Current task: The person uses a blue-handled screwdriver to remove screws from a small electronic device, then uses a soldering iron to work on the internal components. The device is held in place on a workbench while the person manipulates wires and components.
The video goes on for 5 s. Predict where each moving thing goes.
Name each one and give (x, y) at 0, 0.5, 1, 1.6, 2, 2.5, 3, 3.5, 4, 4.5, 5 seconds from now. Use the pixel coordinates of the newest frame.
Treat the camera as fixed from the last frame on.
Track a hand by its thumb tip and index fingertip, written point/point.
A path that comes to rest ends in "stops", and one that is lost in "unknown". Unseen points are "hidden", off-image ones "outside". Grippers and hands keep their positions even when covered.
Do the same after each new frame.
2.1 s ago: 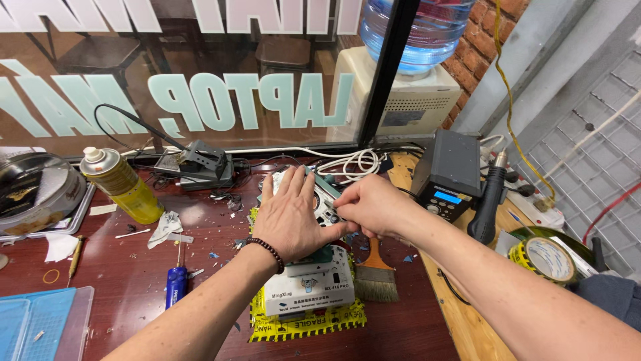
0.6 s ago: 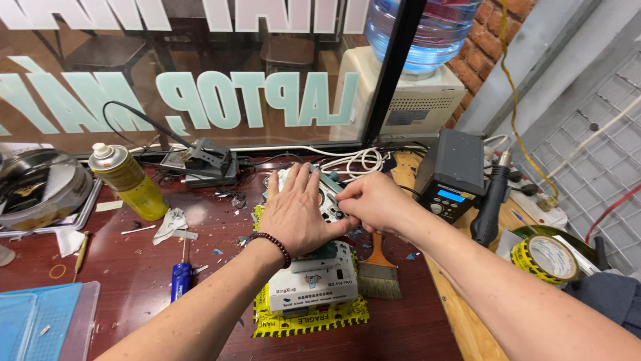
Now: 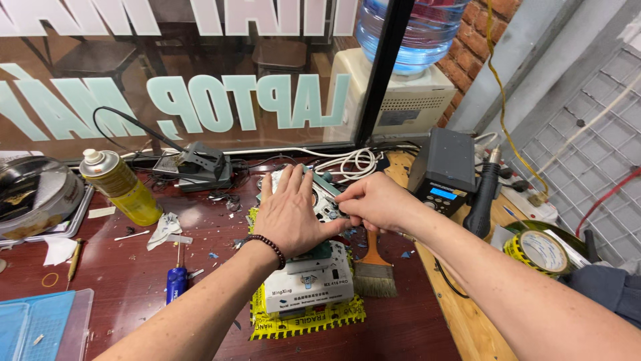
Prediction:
silver metal scraper knife: hidden (384, 228) (380, 242) (332, 206) (324, 196) (316, 189) (313, 187) (307, 183) (307, 187) (296, 188) (294, 188)
left hand: (353, 228)/(303, 167) (334, 205)/(302, 161) (286, 180)/(288, 204) (295, 176)/(283, 163) (285, 175)/(276, 160) (281, 179)/(274, 159) (282, 182)/(274, 162) (276, 182)/(268, 159) stops
right hand: (343, 209)/(335, 206) (352, 209)/(341, 200) (348, 217)/(338, 210) (342, 210)/(332, 209) (336, 203)/(325, 200) (330, 196)/(320, 195) (326, 193)/(317, 191) (319, 188)/(310, 187) (320, 192)/(310, 193) (309, 189)/(299, 189) (307, 187)/(297, 185)

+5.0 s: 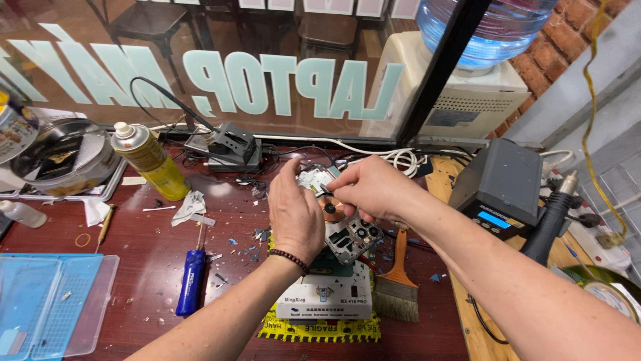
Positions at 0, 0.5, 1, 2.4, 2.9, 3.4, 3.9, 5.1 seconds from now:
silver metal scraper knife: (324, 193) (317, 184) (320, 179) (322, 182) (321, 181) (320, 186) hidden (457, 269)
left hand: (302, 189)/(295, 160) (302, 190)/(295, 159) (302, 190)/(294, 158) (304, 190)/(294, 160) (305, 189)/(296, 159) (306, 189)/(295, 159) (288, 188)/(279, 163) (292, 161)/(289, 176)
right hand: (337, 194)/(327, 189) (329, 188)/(319, 184) (334, 183)/(325, 179) (329, 185)/(321, 180) (327, 183)/(319, 179) (327, 186)/(319, 182) (321, 195)/(313, 191) (433, 228)/(429, 213)

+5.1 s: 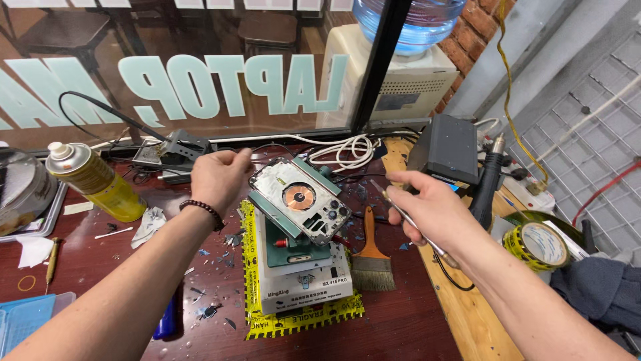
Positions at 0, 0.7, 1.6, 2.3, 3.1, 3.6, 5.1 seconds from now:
silver metal scraper knife: (416, 226) (356, 210) (352, 206) (347, 208) (353, 189) (428, 238) (406, 225)
left hand: (251, 156)/(251, 172) (354, 233)/(315, 180) (348, 221)/(313, 177) (350, 219)/(312, 173) (343, 173)/(337, 186) (235, 206)/(225, 211) (338, 253)/(339, 262)
right hand: (391, 194)/(386, 183) (373, 218)/(356, 207) (371, 208)/(351, 203) (366, 209)/(349, 205) (371, 196)/(349, 182) (407, 203)/(403, 174) (371, 235)/(361, 241)

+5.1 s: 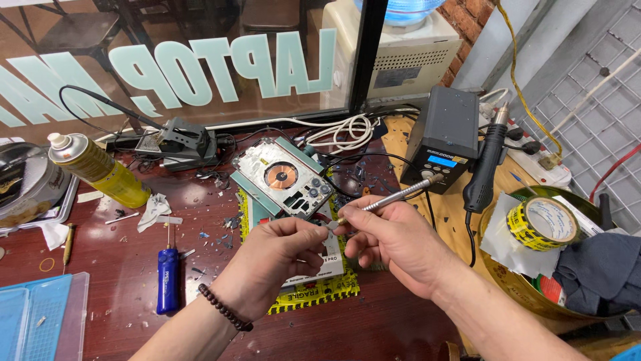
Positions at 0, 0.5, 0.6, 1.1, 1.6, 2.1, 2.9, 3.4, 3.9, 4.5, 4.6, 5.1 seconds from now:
silver metal scraper knife: (389, 200) (380, 195) (378, 192) (385, 174) (387, 154) (325, 225) (351, 246) (456, 189) (362, 237) (374, 228) (373, 230) (370, 239)
opened smartphone in green clamp: (283, 178) (283, 178) (283, 178) (283, 178) (282, 178) (292, 183) (291, 171) (286, 168) (286, 168) (296, 173) stops
left hand: (320, 230)/(323, 239) (316, 232)/(318, 243) (315, 232)/(319, 242) (303, 231)/(300, 223) (290, 231)/(274, 159) (262, 238)/(310, 152) (322, 208)/(275, 150) (324, 170)/(322, 188) (323, 177)/(330, 184) (336, 204)/(300, 135) (339, 210)/(299, 133) (333, 213)/(300, 135)
right hand: (352, 210)/(343, 218) (341, 211)/(334, 223) (341, 211)/(333, 221) (354, 183)/(347, 193) (359, 161)/(353, 172) (332, 225)/(334, 219) (332, 228)/(329, 228) (419, 159)/(407, 176) (347, 203)/(342, 176) (348, 186)/(345, 176) stops

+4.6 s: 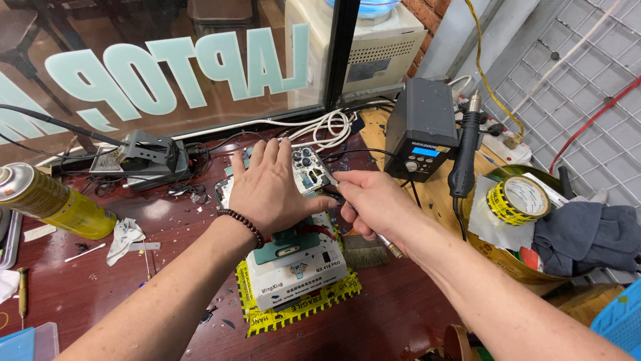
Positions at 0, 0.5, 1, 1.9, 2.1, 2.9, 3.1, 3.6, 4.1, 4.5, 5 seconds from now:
silver metal scraper knife: (369, 225) (366, 233) (366, 231) (367, 212) (369, 208) (365, 216) (362, 222) (358, 216) (355, 209) (350, 210) (349, 211)
right hand: (341, 185)/(334, 176) (339, 186)/(330, 177) (335, 181)/(325, 176) (332, 172)/(323, 172) (328, 171)/(319, 172) (340, 185)/(329, 172) (337, 182)/(322, 177) (334, 181)/(323, 171) (329, 175)/(318, 169) (327, 173)/(312, 168) (329, 175)/(318, 169)

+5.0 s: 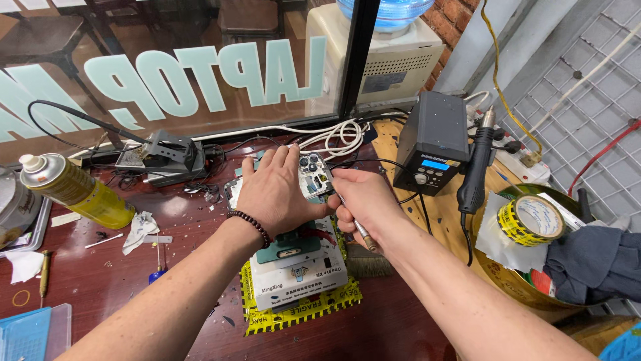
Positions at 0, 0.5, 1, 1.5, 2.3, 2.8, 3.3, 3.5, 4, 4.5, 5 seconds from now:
silver metal scraper knife: (355, 221) (362, 234) (364, 236) (352, 220) (354, 212) (361, 225) (366, 229) (365, 227) (360, 214) (358, 217) (352, 220)
right hand: (336, 184)/(327, 177) (343, 192)/(336, 181) (340, 190)/(339, 176) (336, 184)/(330, 174) (332, 179)/(326, 168) (338, 187)/(333, 176) (342, 191)/(331, 183) (344, 189)/(333, 179) (334, 181)/(326, 184) (331, 182)/(337, 162) (320, 185)/(318, 169)

